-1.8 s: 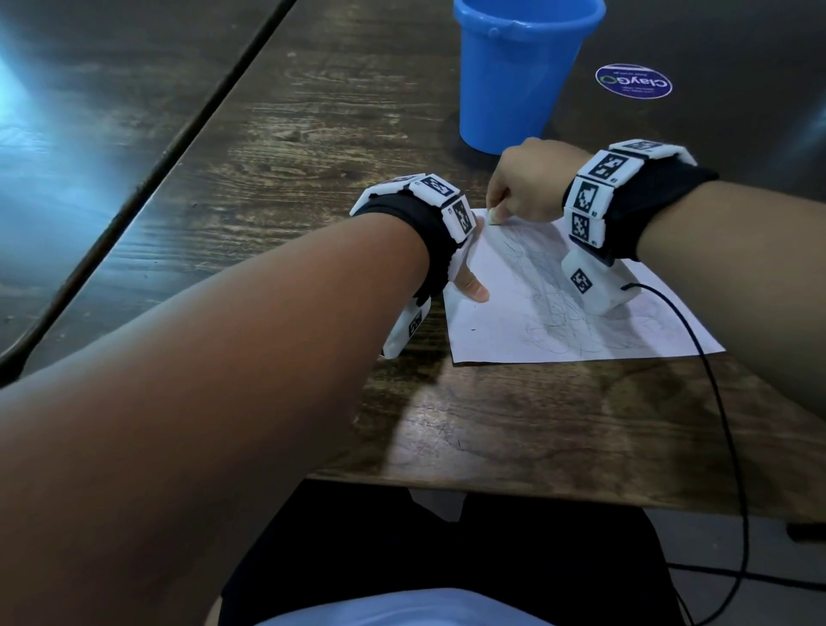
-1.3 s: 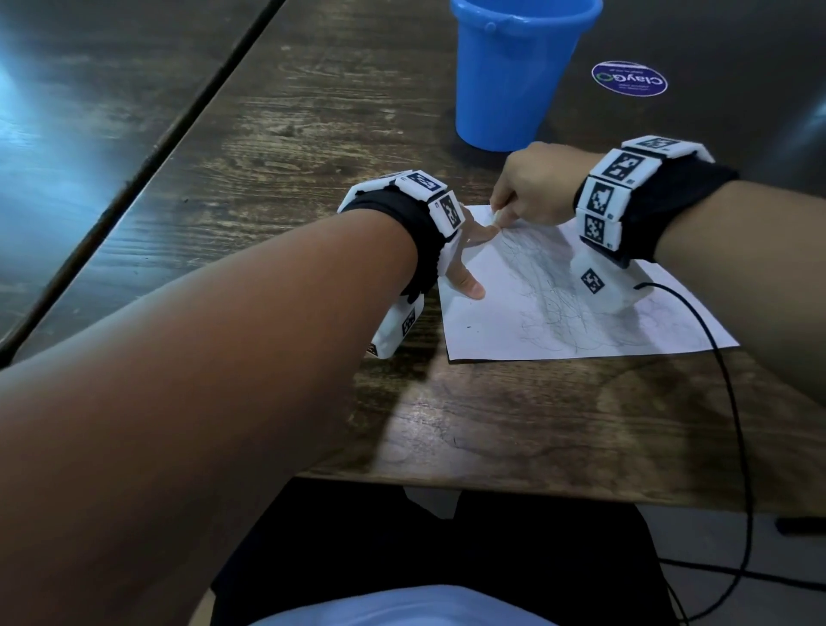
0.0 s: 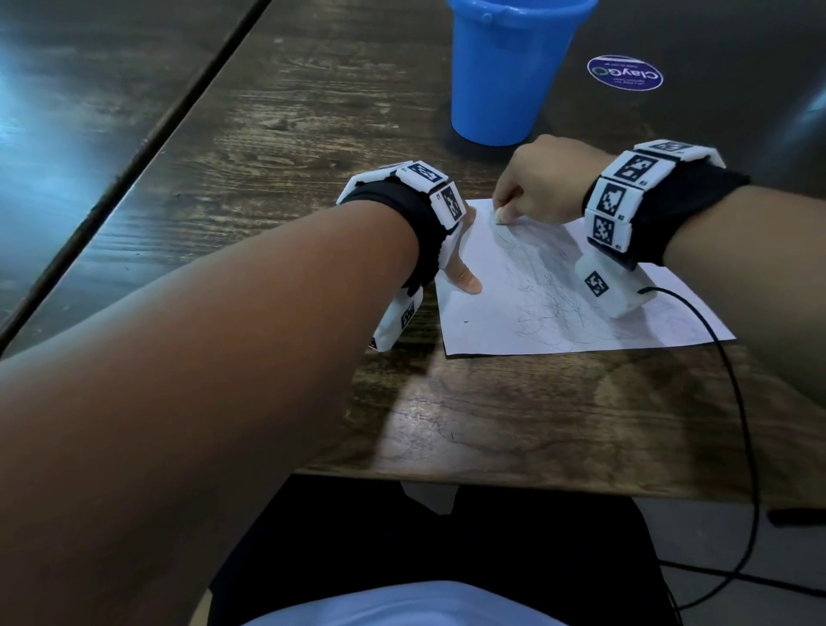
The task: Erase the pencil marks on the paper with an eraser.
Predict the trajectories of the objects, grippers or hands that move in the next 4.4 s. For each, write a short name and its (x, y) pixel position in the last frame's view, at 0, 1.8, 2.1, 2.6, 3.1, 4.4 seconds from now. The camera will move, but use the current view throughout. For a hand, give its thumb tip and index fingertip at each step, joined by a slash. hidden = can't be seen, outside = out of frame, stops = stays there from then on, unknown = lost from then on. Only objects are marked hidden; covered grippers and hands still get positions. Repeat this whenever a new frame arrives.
small white eraser: (498, 217) (503, 205) (502, 205) (498, 201) (496, 204) (515, 215)
left hand: (486, 301)/(455, 234) (513, 291)/(464, 220) unknown
right hand: (500, 214)/(500, 213) (507, 198)/(508, 200) (508, 199)/(509, 206) (500, 189)/(503, 198) (497, 195)/(500, 200) (520, 211)/(520, 210)

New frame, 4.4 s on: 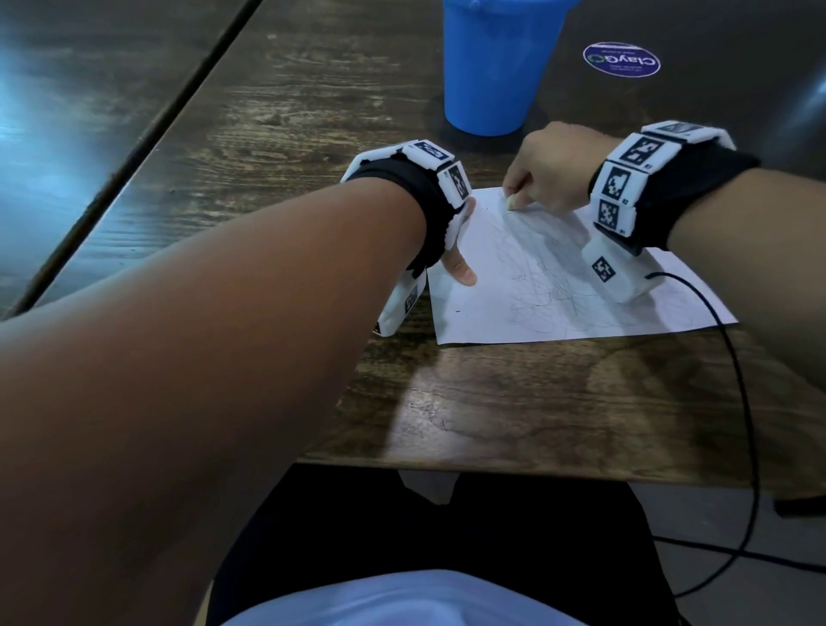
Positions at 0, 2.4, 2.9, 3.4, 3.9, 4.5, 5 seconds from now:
small white eraser: (508, 204) (490, 234) (484, 214) (481, 203) (487, 209) stops
right hand: (513, 200)/(514, 200) (495, 231)/(501, 237) (493, 212)/(497, 222) (488, 203)/(495, 212) (491, 208)/(499, 214) (494, 216)/(506, 222) (492, 216)/(502, 223)

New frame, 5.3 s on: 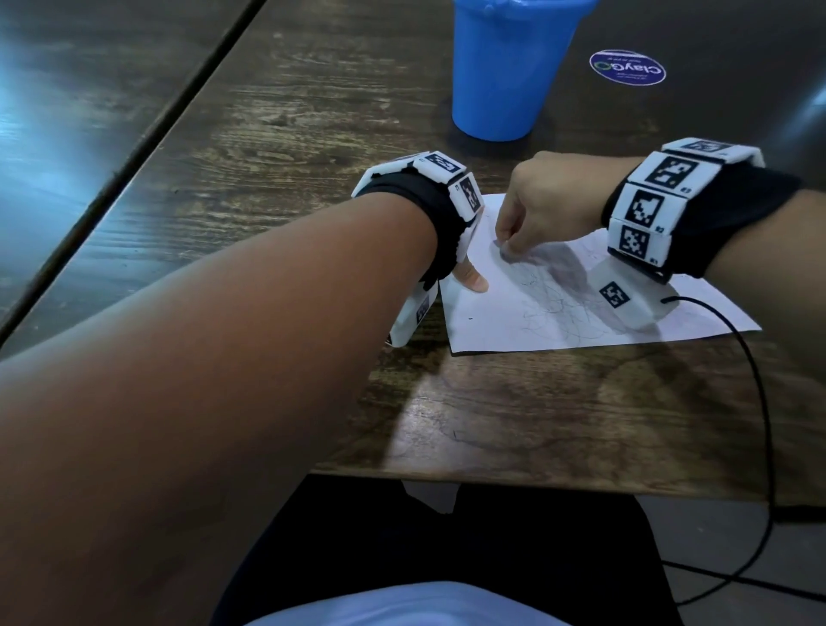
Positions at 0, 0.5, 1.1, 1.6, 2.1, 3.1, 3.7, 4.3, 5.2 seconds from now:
small white eraser: (502, 247) (502, 261) (504, 256) (502, 237) (505, 224) (504, 222) (506, 237) (505, 252) (515, 284)
right hand: (503, 256)/(517, 256) (503, 264)/(519, 264) (507, 261)/(522, 262) (507, 235)/(505, 242) (510, 223)/(514, 231) (506, 219)/(506, 219) (504, 232)/(504, 233) (506, 249)/(506, 252) (511, 281)/(510, 281)

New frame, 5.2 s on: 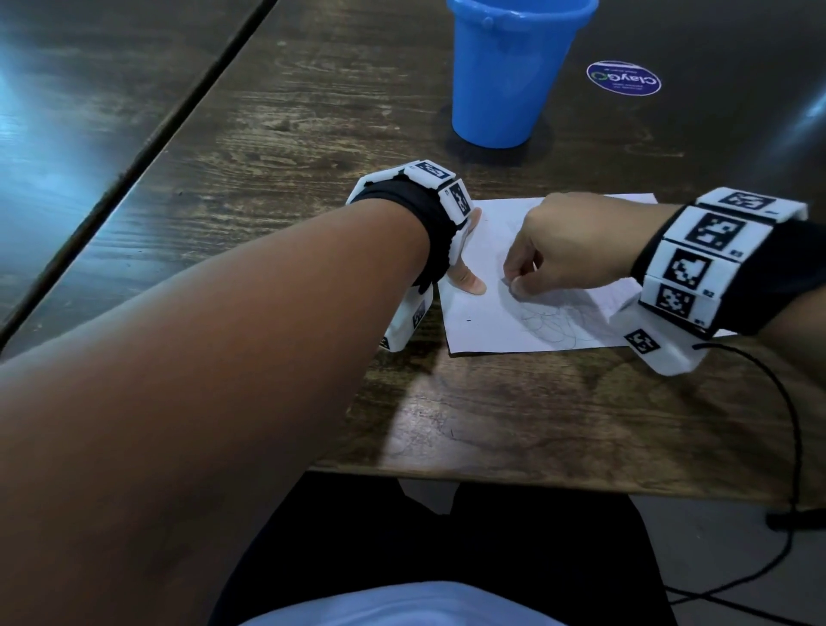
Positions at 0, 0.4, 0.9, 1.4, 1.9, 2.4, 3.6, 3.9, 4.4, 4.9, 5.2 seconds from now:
small white eraser: (512, 287) (511, 284) (511, 288) (506, 281) (508, 293) (508, 286) (525, 323) (527, 287) (531, 320) stops
right hand: (509, 284)/(508, 284) (510, 283)/(509, 285) (508, 285)/(508, 286) (502, 287)/(509, 284) (506, 295)/(513, 293) (502, 292)/(509, 286) (522, 323)/(532, 328) (521, 289)/(520, 292) (531, 322)/(537, 326) (523, 322)/(525, 323) (523, 322)/(525, 323)

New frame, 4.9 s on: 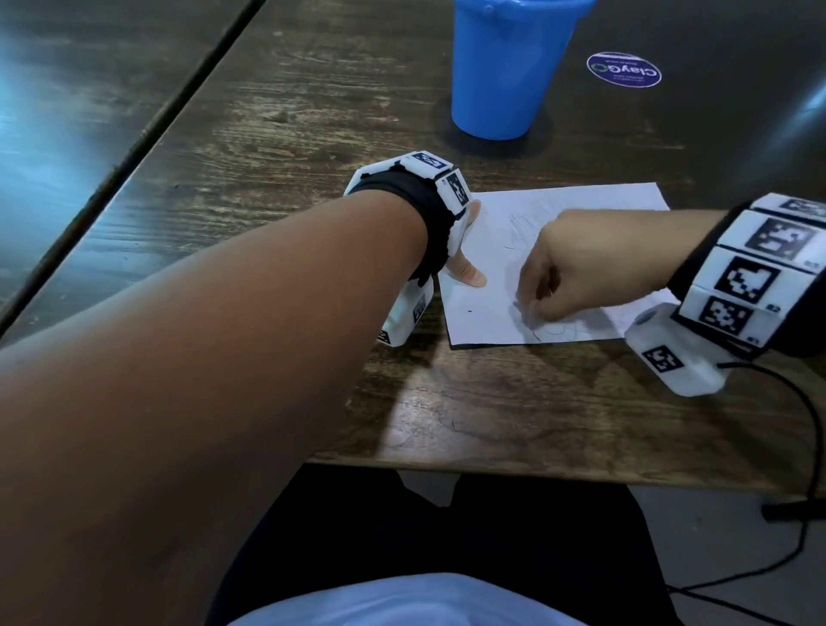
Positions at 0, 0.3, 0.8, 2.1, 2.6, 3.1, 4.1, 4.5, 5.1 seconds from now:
small white eraser: (527, 311) (525, 311) (561, 239) (559, 249) stops
left hand: (500, 287)/(466, 211) (500, 286)/(464, 212) (475, 277)/(466, 191) (524, 326)/(507, 278) (517, 285)/(487, 236) (501, 251)/(464, 222) (454, 235)/(431, 212) (490, 235)/(472, 180) (479, 231)/(450, 224)
right hand: (524, 314)/(526, 315) (524, 314)/(525, 315) (558, 234)/(559, 240) (562, 242)/(560, 245) (558, 241)/(560, 246) (557, 240)/(558, 246) (560, 239)/(559, 245) (556, 242)/(557, 248) (558, 247)/(563, 250)

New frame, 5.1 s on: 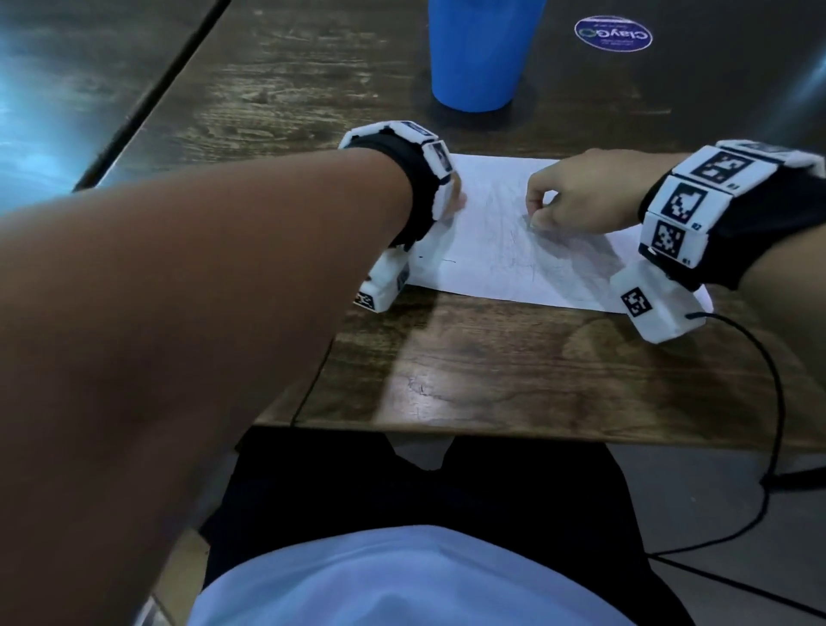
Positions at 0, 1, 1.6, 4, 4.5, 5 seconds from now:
left hand: (458, 205)/(431, 200) (367, 285)/(394, 230) (437, 298)/(467, 259) (433, 220)/(444, 149) (430, 211)/(428, 159) (394, 197)/(403, 167)

